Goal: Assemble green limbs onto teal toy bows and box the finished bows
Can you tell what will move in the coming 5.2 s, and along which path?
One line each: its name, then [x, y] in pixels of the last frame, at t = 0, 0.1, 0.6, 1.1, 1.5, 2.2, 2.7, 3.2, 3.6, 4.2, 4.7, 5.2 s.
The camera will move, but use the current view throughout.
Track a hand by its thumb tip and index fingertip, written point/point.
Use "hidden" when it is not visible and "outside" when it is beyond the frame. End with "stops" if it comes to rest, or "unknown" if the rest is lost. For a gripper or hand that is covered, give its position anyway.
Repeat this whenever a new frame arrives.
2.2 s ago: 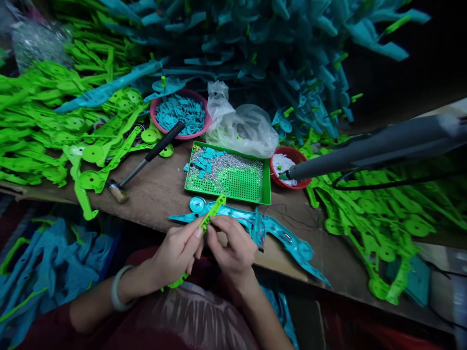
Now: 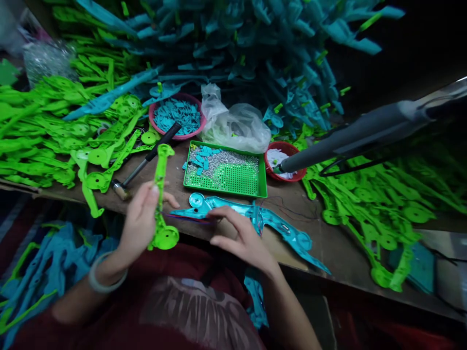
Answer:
teal toy bow body: [255, 215] [255, 215] [255, 215] [255, 215] [255, 215] [255, 215] [255, 215] [255, 215] [255, 215] [255, 215] [250, 218] [239, 217]
green limb half with hollow channel: [159, 199] [144, 206] [174, 181] [187, 205] [185, 203] [180, 199] [180, 198] [179, 199] [178, 199] [180, 199] [169, 197] [159, 192]
left hand: [161, 190]/[171, 191] [147, 193]/[154, 192] [184, 185]/[174, 177] [189, 197]/[181, 194] [187, 197]/[180, 195] [179, 210]/[184, 194] [177, 213]/[188, 207] [186, 209]/[186, 212] [188, 208]/[184, 212] [191, 217]/[196, 214] [191, 221]/[186, 216] [181, 217]/[178, 209]
right hand: [208, 233]/[208, 215] [218, 245]/[214, 229] [205, 203]/[202, 195] [217, 220]/[212, 213] [220, 221]/[212, 210] [194, 214]/[194, 207] [193, 216]/[195, 221] [200, 209]/[200, 213] [204, 213]/[203, 216] [206, 216]/[205, 216] [205, 219]/[200, 216] [199, 218]/[196, 216]

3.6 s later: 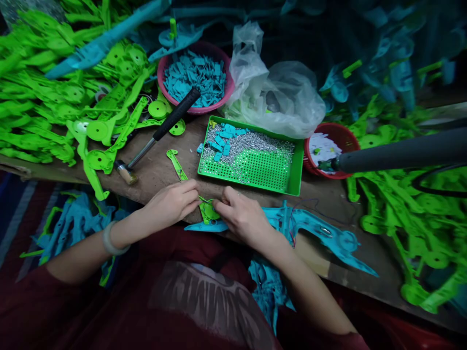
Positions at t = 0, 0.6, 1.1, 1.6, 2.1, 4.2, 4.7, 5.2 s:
teal toy bow body: [285, 221] [285, 221] [278, 221] [261, 217] [259, 210] [269, 211] stops
green limb half with hollow channel: [190, 188] [191, 189] [178, 185] [167, 178] [183, 164] hidden [197, 130] [197, 130]
clear plastic blade insert: hidden hidden hidden hidden hidden hidden outside [215, 233]
left hand: [201, 200]/[195, 203] [203, 210]/[209, 207] [203, 215]/[197, 208] [191, 208]/[189, 200] [192, 201]/[189, 194] unknown
right hand: [219, 207]/[218, 209] [222, 212]/[219, 210] [221, 215]/[214, 209] [213, 214]/[209, 209] [213, 203]/[206, 199] outside outside [234, 305]/[224, 286]

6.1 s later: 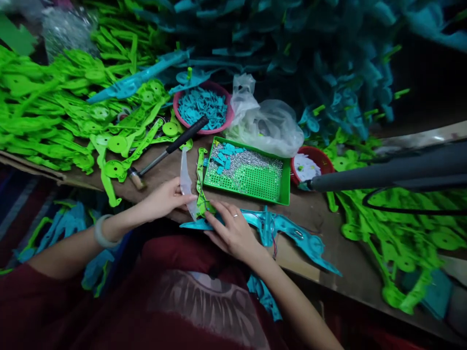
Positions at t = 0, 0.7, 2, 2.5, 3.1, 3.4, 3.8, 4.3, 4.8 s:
green limb half with hollow channel: [201, 185] [205, 186] [198, 196] [198, 196] [198, 196] hidden hidden hidden hidden
clear plastic blade insert: [186, 183] [193, 185] [192, 195] stops
green limb cover half: hidden hidden hidden [74, 97] [240, 184] [200, 198] [199, 194] [200, 198] [200, 201]
left hand: [198, 199]/[193, 192] [202, 196]/[200, 194] [91, 24]/[89, 33] [103, 112]/[103, 118] [176, 156]/[170, 139] [163, 154]/[161, 136] [196, 236]/[197, 221] [196, 246]/[201, 217] [194, 240]/[193, 228]

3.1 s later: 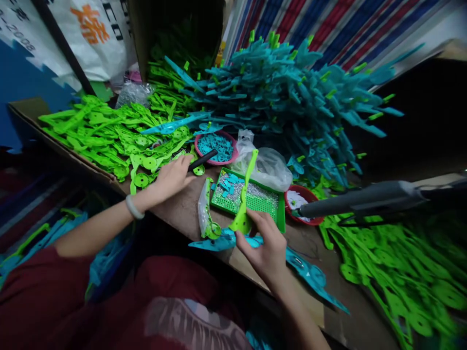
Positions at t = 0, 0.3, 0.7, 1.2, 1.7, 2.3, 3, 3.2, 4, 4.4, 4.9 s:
teal toy bow body: [281, 253] [281, 253] [263, 246] [266, 246] [265, 246] [266, 244] [271, 241] [272, 240] stops
clear plastic blade insert: [203, 207] [203, 207] [203, 207] [203, 207] [203, 207] [193, 219] [187, 217] [186, 214] [194, 221] [195, 214] [200, 216]
green limb cover half: [244, 199] [209, 211] [207, 211] [208, 216] [207, 218] [201, 224] [194, 221] [192, 220] [201, 215] [206, 214] [208, 214]
left hand: [195, 176]/[192, 164] [186, 173]/[187, 160] [201, 248]/[203, 235] [200, 260]/[206, 232] [199, 251]/[199, 242] [206, 257]/[206, 256] [207, 236]/[199, 232] [205, 237]/[199, 235] [204, 199]/[197, 196] [206, 189]/[203, 188] [206, 185]/[207, 187]
right hand: [239, 229]/[241, 211] [214, 241]/[214, 224] [212, 241]/[207, 220] [213, 249]/[206, 228] [214, 253]/[206, 232] [213, 260]/[212, 235] [213, 251]/[217, 247] [213, 251]/[216, 246] [202, 243]/[206, 241] stops

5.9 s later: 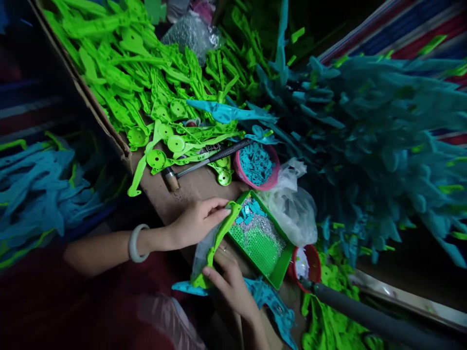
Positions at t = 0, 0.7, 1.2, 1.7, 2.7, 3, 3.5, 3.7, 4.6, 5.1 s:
teal toy bow body: [259, 293] [255, 293] [255, 296] [249, 306] [254, 296] stops
clear plastic blade insert: [204, 248] [202, 248] [202, 235] [207, 230] [215, 222] stops
green limb cover half: [217, 243] [211, 246] [206, 233] [201, 225] [218, 231] stops
gray electric screwdriver: [379, 329] [379, 329] [379, 329] [379, 329] [379, 329] outside outside outside [372, 293] [312, 306]
left hand: [231, 211]/[236, 209] [236, 213]/[231, 215] [214, 239]/[209, 226] [205, 236]/[202, 226] [223, 215]/[229, 187] [256, 276]/[265, 267] [252, 274]/[266, 263] [251, 277]/[270, 267] [204, 264]/[222, 272] [208, 263]/[228, 268]
right hand: [201, 266]/[200, 264] [199, 265]/[204, 266] [205, 255]/[205, 248] [200, 253]/[198, 248] [319, 312]/[338, 321] [378, 299]/[387, 304] [360, 332]/[357, 303] [360, 307]/[355, 286] [319, 260]/[321, 257] [253, 318]/[269, 297]

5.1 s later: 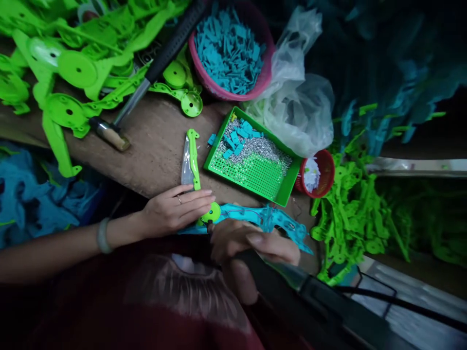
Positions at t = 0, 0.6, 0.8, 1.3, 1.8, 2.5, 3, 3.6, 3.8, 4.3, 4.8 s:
teal toy bow body: [266, 219] [266, 219] [266, 219] [266, 219] [266, 219] [266, 219] [266, 219] [266, 219] [266, 219] [229, 212] [266, 241]
clear plastic blade insert: [186, 165] [186, 165] [186, 165] [186, 165] [186, 165] [186, 165] [186, 165] [186, 165] [186, 165] [156, 147] [247, 230]
green limb cover half: [196, 175] [196, 175] [196, 175] [196, 175] [196, 175] [196, 175] [196, 175] [196, 175] [196, 175] [165, 152] [251, 226]
gray electric screwdriver: [306, 306] [436, 218] [377, 187] [349, 230] [364, 200] [377, 173] [308, 101] outside [458, 229] [437, 212] [437, 212]
left hand: [197, 214]/[218, 212] [196, 216]/[217, 214] [198, 216]/[214, 212] [198, 224]/[210, 220] [196, 227]/[206, 222] [201, 228]/[212, 225] [203, 230]/[211, 224] [170, 228]/[190, 201] [210, 245]/[228, 217] [218, 217]/[233, 207] unknown
right hand: [236, 268]/[251, 243] [315, 181]/[327, 172] [297, 158]/[313, 153] [258, 205]/[278, 176] unknown

